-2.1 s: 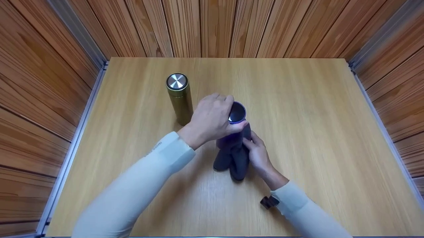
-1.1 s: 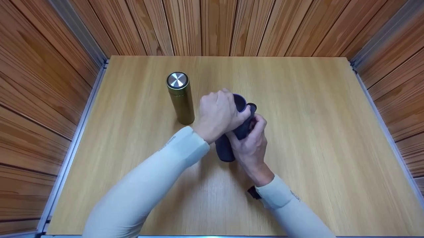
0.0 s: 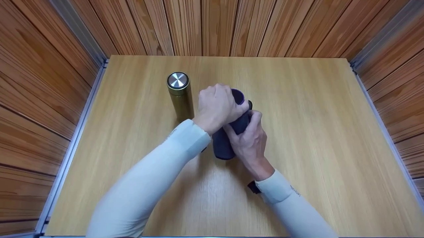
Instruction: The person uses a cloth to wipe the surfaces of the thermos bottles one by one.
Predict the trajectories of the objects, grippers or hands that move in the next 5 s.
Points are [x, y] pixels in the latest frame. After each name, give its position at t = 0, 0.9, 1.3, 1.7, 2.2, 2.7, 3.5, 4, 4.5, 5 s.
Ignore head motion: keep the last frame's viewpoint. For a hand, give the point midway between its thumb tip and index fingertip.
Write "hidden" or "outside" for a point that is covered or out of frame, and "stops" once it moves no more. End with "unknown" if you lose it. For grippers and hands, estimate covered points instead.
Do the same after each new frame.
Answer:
dark gray cloth: [229, 135] [230, 145] [231, 136] [231, 138] [229, 145] [229, 141] [225, 148] [229, 158] [235, 149] [235, 140]
right hand: [239, 118] [241, 131] [238, 123] [237, 126] [239, 130] [237, 129] [237, 132] [239, 141] [243, 132] [243, 122]

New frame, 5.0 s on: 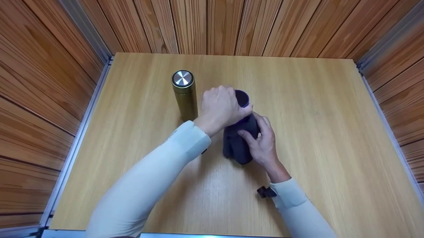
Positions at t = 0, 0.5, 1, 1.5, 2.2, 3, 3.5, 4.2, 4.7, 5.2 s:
purple thermos bottle: [237, 118] [239, 122] [238, 125] [237, 126] [237, 127] [238, 128] [236, 126] stops
dark gray cloth: [238, 139] [250, 138] [268, 120] [265, 110] [251, 111] [250, 118] [254, 119] [246, 123] [250, 118] [243, 120]
left hand: [243, 103] [247, 109] [248, 109] [248, 111] [246, 117] [247, 118] [247, 116] [244, 119] stops
right hand: [247, 122] [260, 120] [279, 112] [271, 99] [251, 97] [242, 97] [252, 98] [235, 101] [248, 94] [242, 104]

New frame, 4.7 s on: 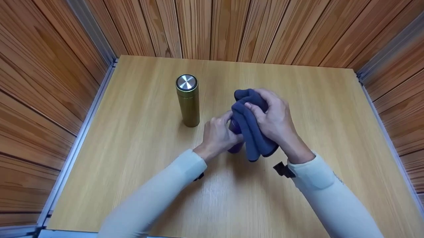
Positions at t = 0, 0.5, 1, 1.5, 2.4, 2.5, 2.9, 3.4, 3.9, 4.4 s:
dark gray cloth: [252, 124] [245, 125] [246, 128] [248, 122] [249, 134] [248, 133] [245, 128] [245, 127] [247, 129] [254, 127]
left hand: [247, 122] [244, 123] [243, 126] [241, 120] [241, 126] [241, 126] [237, 125] [241, 120] [241, 120] [246, 121]
right hand: [251, 99] [245, 109] [237, 105] [254, 98] [236, 109] [236, 109] [239, 101] [252, 102] [255, 109] [265, 103]

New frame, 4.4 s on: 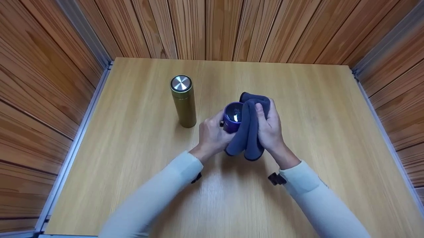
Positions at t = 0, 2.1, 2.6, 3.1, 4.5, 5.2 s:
purple thermos bottle: [232, 130] [233, 112] [234, 109] stops
dark gray cloth: [250, 126] hidden [264, 140] [260, 142] hidden hidden
left hand: [242, 120] [214, 94] stops

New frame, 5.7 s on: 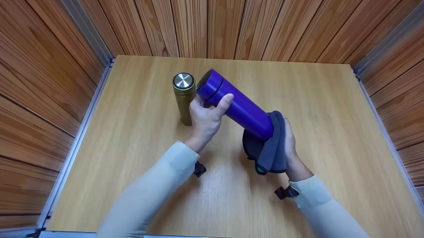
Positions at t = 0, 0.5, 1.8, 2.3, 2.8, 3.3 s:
purple thermos bottle: [237, 106] [236, 102] [226, 104] stops
dark gray cloth: [267, 144] [264, 137] [269, 144] [271, 145] [276, 150] hidden
right hand: [277, 116] [277, 121] [273, 130] [276, 130] [278, 131] unknown

